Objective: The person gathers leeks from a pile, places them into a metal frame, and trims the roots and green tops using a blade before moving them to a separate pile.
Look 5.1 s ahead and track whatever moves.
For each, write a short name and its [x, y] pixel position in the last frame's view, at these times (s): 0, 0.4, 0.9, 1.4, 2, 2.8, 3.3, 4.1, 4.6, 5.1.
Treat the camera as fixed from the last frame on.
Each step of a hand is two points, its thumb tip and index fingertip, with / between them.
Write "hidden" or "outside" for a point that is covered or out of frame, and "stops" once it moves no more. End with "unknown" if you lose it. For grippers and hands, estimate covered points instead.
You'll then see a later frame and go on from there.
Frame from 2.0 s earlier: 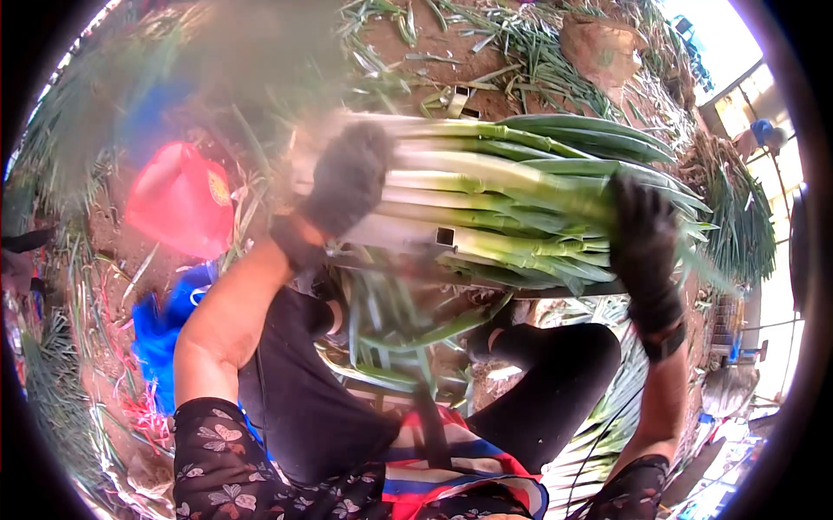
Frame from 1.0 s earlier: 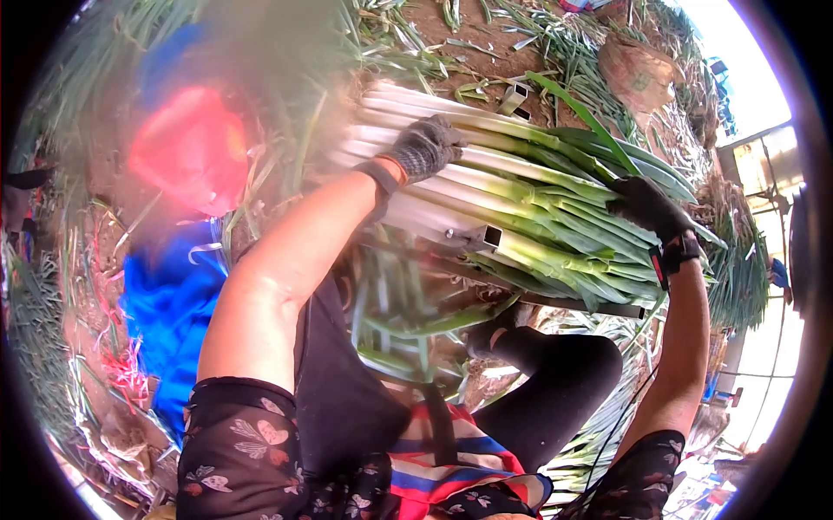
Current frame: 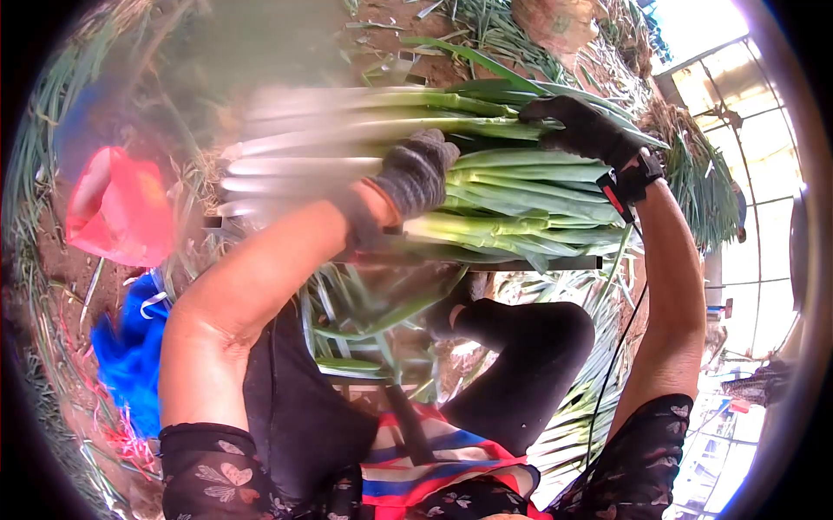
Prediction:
long leek with green leaves: [449, 127] [444, 135] [413, 138] hidden hidden hidden hidden hidden hidden hidden
long leek with green leaves: hidden hidden hidden hidden [555, 417] [567, 394] [620, 402] [598, 414] [593, 426] [550, 402]
left hand: [438, 178]/[441, 160] [437, 180]/[445, 163] [381, 167]/[350, 120] [331, 151]/[343, 136] [317, 179]/[286, 150] [556, 370]/[565, 358] [568, 430]/[585, 413] [534, 474]/[537, 444] [530, 480]/[534, 454] [466, 442]/[480, 424]
right hand: [546, 142]/[526, 112] [529, 162]/[532, 153] [533, 140]/[534, 117] [570, 172]/[586, 159] [521, 440]/[527, 444] [536, 404]/[536, 406] [572, 410]/[576, 404] [533, 392]/[527, 389] [473, 416]/[472, 409] [565, 375]/[571, 370]

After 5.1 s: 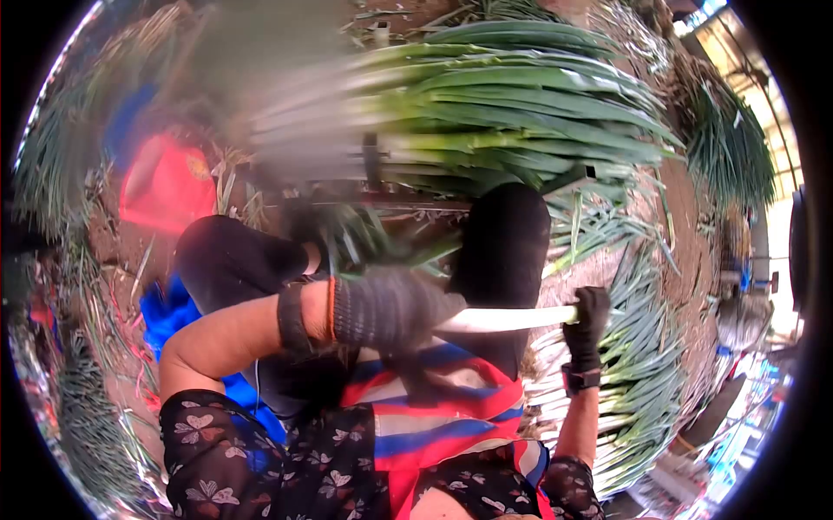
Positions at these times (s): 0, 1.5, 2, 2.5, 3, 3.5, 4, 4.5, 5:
long leek with a yellowed leaf: hidden [594, 372] [605, 377] [617, 361] [601, 342] [607, 308] [511, 193] [383, 117] [389, 117]
left hand: [431, 329]/[447, 311] [255, 153]/[253, 150] [340, 153]/[335, 121] [550, 353]/[571, 330] [539, 337]/[563, 299] [586, 307]/[583, 298] [258, 96]/[253, 67] [274, 137]/[284, 123] [282, 144]/[283, 131]
right hand: [575, 301]/[580, 294] [560, 375]/[568, 384] [572, 379]/[568, 383] [566, 355]/[567, 348] [589, 350]/[589, 339] [538, 332]/[539, 311] [554, 186]/[539, 168] [418, 122]/[424, 116] [448, 123]/[427, 92]

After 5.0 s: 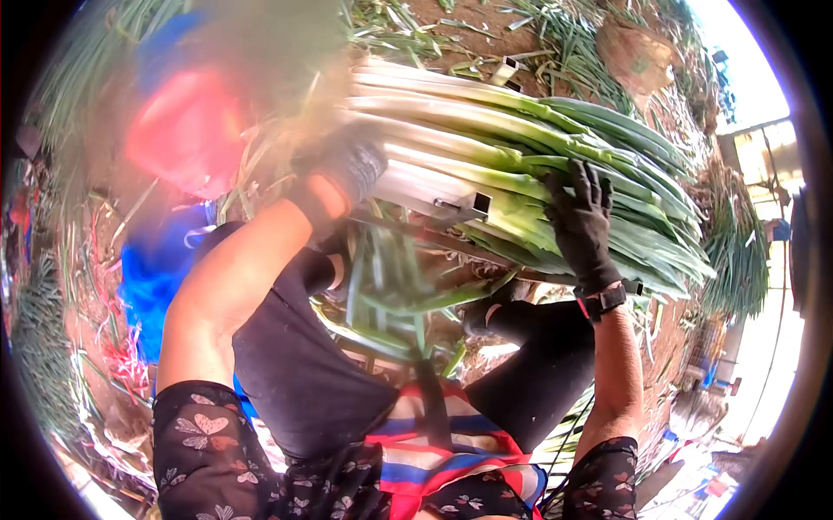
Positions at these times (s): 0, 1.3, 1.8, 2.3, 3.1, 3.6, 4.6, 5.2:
long leek with green leaves: hidden [562, 433] [583, 443] [600, 445] [616, 454] [613, 450] [628, 437] [599, 390]
thick leek with green leaves: hidden hidden hidden hidden [577, 502] [586, 471] [605, 463] [566, 428]
left hand: [361, 152]/[365, 136] [363, 210]/[342, 195] [508, 281]/[511, 263] [555, 462]/[553, 454] [582, 463]/[574, 463] [569, 456]/[583, 447] [628, 487]/[639, 448] [559, 411]/[568, 394]
right hand: [552, 209]/[551, 173] [528, 436]/[530, 441] [552, 445]/[548, 442] [556, 457]/[555, 458] [557, 489]/[559, 482] [552, 443]/[553, 437] [558, 466]/[569, 452] [558, 404]/[614, 376]

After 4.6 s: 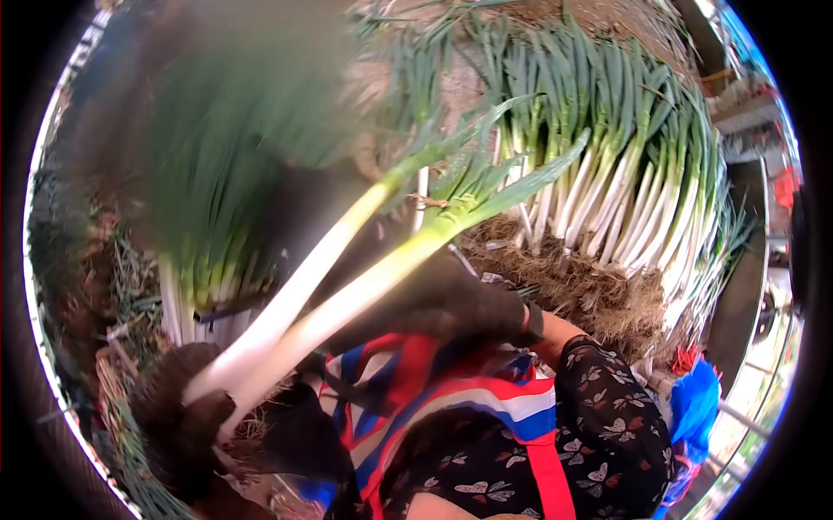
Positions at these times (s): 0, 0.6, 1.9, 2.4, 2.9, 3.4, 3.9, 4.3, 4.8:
long leek with green leaves: [367, 208] [214, 340] [295, 300] [352, 266] [298, 281] [275, 220] [325, 57] [110, 128] hidden
thick leek with green leaves: [416, 251] [254, 366] [311, 315] [367, 283] [317, 300] [290, 243] outside hidden hidden
left hand: [216, 407]/[202, 359] [185, 412]/[184, 399] [262, 340]/[237, 336] [269, 329]/[256, 324] [292, 338]/[280, 314] [229, 345]/[231, 345] [253, 329]/[232, 321] [299, 256]/[258, 235] [253, 321]/[233, 315]
right hand: [401, 320]/[383, 300] [298, 316]/[234, 284] [393, 266]/[377, 268] [429, 271]/[404, 267] [399, 283]/[379, 276] [386, 272]/[353, 234] [271, 4]/outside [102, 177]/[102, 92] unknown

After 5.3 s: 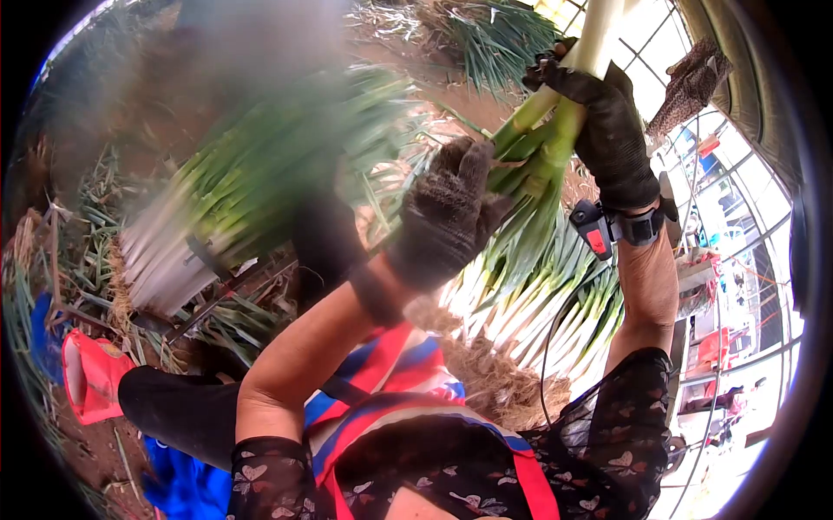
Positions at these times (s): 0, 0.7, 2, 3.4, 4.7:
long leek with green leaves: [540, 104] [534, 103] [447, 157] [275, 163] [171, 161]
thick leek with green leaves: [573, 104] [554, 104] [467, 123] [292, 139] [164, 148]
left hand: [502, 197]/[488, 168] [355, 243]/[337, 235] [478, 197]/[465, 156] [226, 214]/[221, 158] [107, 208]/[120, 205]
right hand: [560, 75]/[546, 58] [554, 73]/[543, 52] [453, 98]/[444, 86] [315, 230]/[295, 158] [243, 90]/[225, 87]

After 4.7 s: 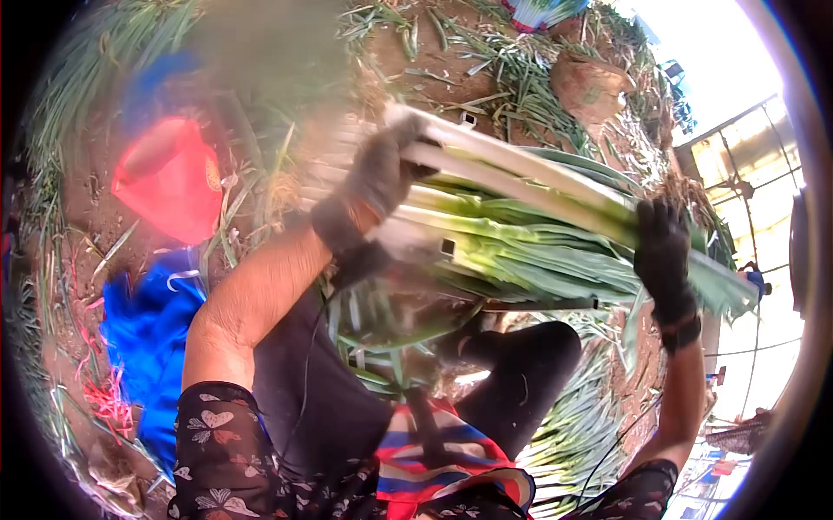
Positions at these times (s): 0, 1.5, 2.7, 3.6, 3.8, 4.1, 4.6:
long leek with green leaves: [547, 199] [462, 157] [461, 146] [493, 155] [504, 158] [503, 156] [510, 156]
thick leek with green leaves: [553, 177] [459, 135] [465, 135] [493, 143] [504, 147] [503, 145] [510, 146]
left hand: [415, 118]/[429, 134] [408, 141]/[405, 136] [405, 139]/[411, 112] [403, 150]/[404, 120] stops
right hand: [643, 231]/[639, 211] [518, 151]/[512, 139] [497, 145]/[491, 134] [550, 153]/[547, 152] [555, 163]/[564, 168] [555, 162]/[564, 164] [562, 167]/[576, 179]

